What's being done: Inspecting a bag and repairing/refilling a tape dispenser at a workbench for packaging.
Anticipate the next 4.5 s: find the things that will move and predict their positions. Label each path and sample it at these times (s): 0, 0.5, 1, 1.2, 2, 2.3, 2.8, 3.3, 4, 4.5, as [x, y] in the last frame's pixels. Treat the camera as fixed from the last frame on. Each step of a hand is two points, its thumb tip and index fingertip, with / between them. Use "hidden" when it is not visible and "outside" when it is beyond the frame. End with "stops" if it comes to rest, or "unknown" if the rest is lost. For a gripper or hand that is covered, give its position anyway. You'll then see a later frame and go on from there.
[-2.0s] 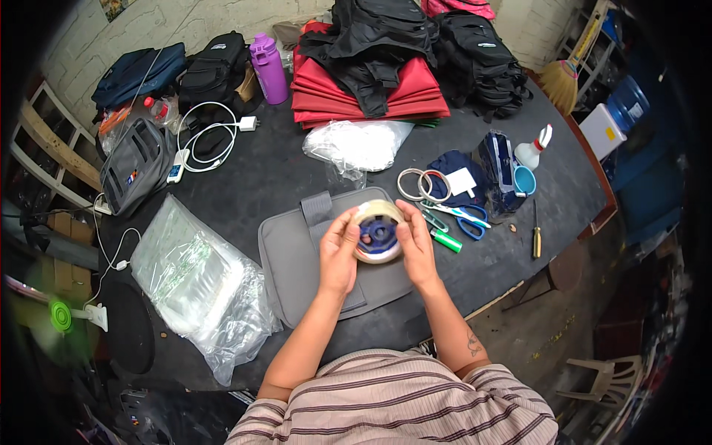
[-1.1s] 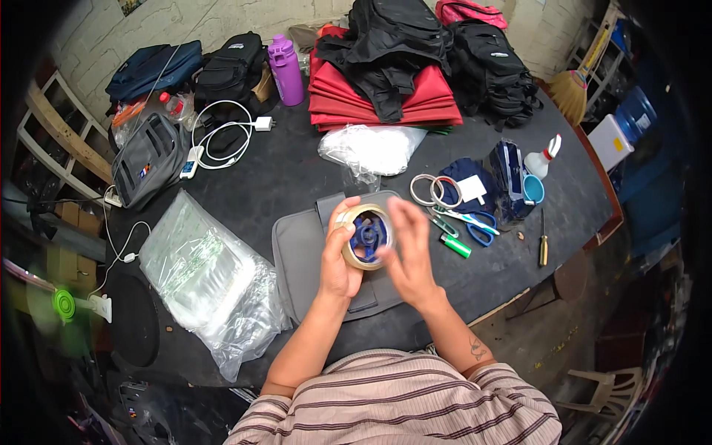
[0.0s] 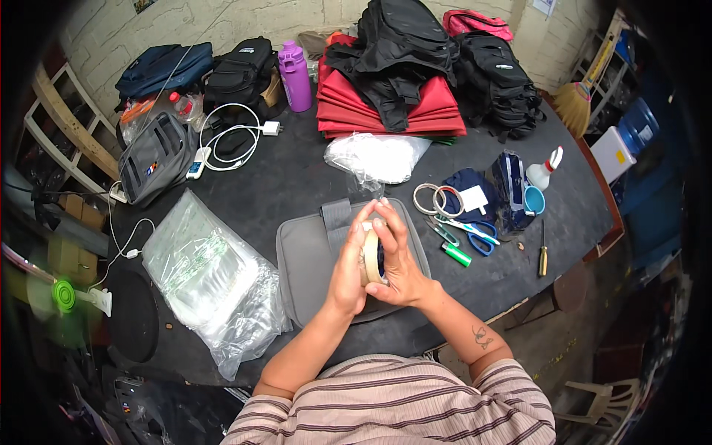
clear tape roll: [373, 256] [385, 240] [403, 243] [432, 238] [498, 252] [500, 255] [508, 252] [497, 249] [523, 234] [530, 176]
blue plastic tape hub: [379, 258] [396, 254] [411, 249] [439, 245] [499, 259] [500, 262] [501, 247] [499, 257] [514, 233] [524, 175]
left hand: [358, 224]/[378, 203] [367, 249]/[377, 207] [377, 224]/[393, 205] [412, 255]/[414, 240] [473, 259]/[477, 242] [477, 240]/[476, 240] [488, 263]/[491, 235] [480, 258]/[474, 233] [463, 277]/[452, 275] [450, 316]/[449, 307]
right hand: [364, 289]/[373, 221] [393, 261]/[391, 213] [383, 278]/[421, 214] [407, 275]/[452, 210] [459, 267]/[519, 236] [463, 271]/[519, 239] [500, 275]/[514, 224] [458, 283]/[527, 231] [527, 255]/[539, 205] [536, 188]/[525, 159]

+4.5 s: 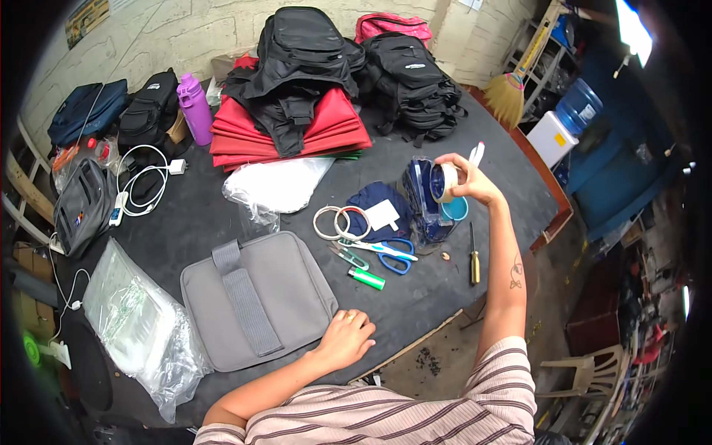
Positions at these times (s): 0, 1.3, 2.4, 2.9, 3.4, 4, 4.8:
clear tape roll: [445, 182] [433, 190] [429, 187] [433, 191] stops
blue plastic tape hub: [437, 182] [425, 190] stops
green thread snips: [350, 257] [350, 257] [425, 220] [438, 226] [454, 188] [451, 191] [450, 193]
left hand: [373, 342]/[370, 333] [375, 334]/[374, 330] [403, 198]/[402, 184] [427, 208]/[429, 173] stops
right hand: [454, 194]/[439, 163] [432, 209]/[427, 169] [436, 224]/[431, 217] [432, 232]/[440, 223] [454, 198]/[457, 183] [449, 202]/[453, 189] [444, 202]/[449, 189]

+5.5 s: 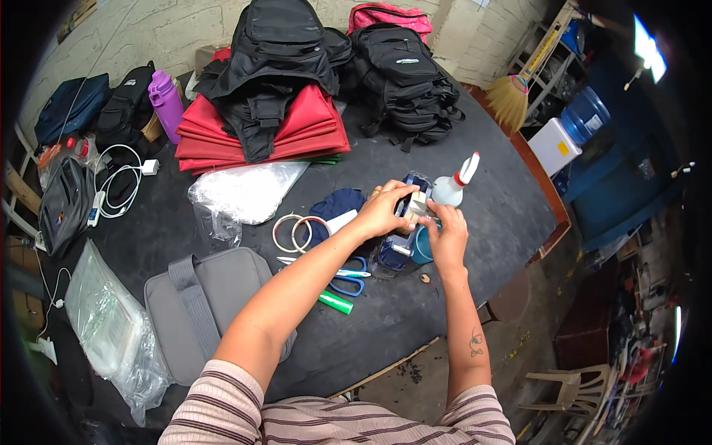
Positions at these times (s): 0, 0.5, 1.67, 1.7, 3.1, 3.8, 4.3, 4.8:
green thread snips: [429, 212] hidden hidden hidden hidden hidden hidden [437, 270]
left hand: [410, 229]/[417, 188] [409, 231]/[416, 189] [392, 262]/[389, 225] [391, 261]/[389, 223] [389, 249]/[405, 210] [392, 251]/[407, 210] [397, 263]/[400, 209] [413, 269]/[392, 215]
right hand: [425, 218]/[430, 207] [426, 218]/[423, 198] [428, 233]/[431, 198] [428, 233]/[430, 199] [429, 232]/[422, 212] [428, 231]/[421, 212] [425, 233]/[416, 219] [430, 280]/[416, 265]

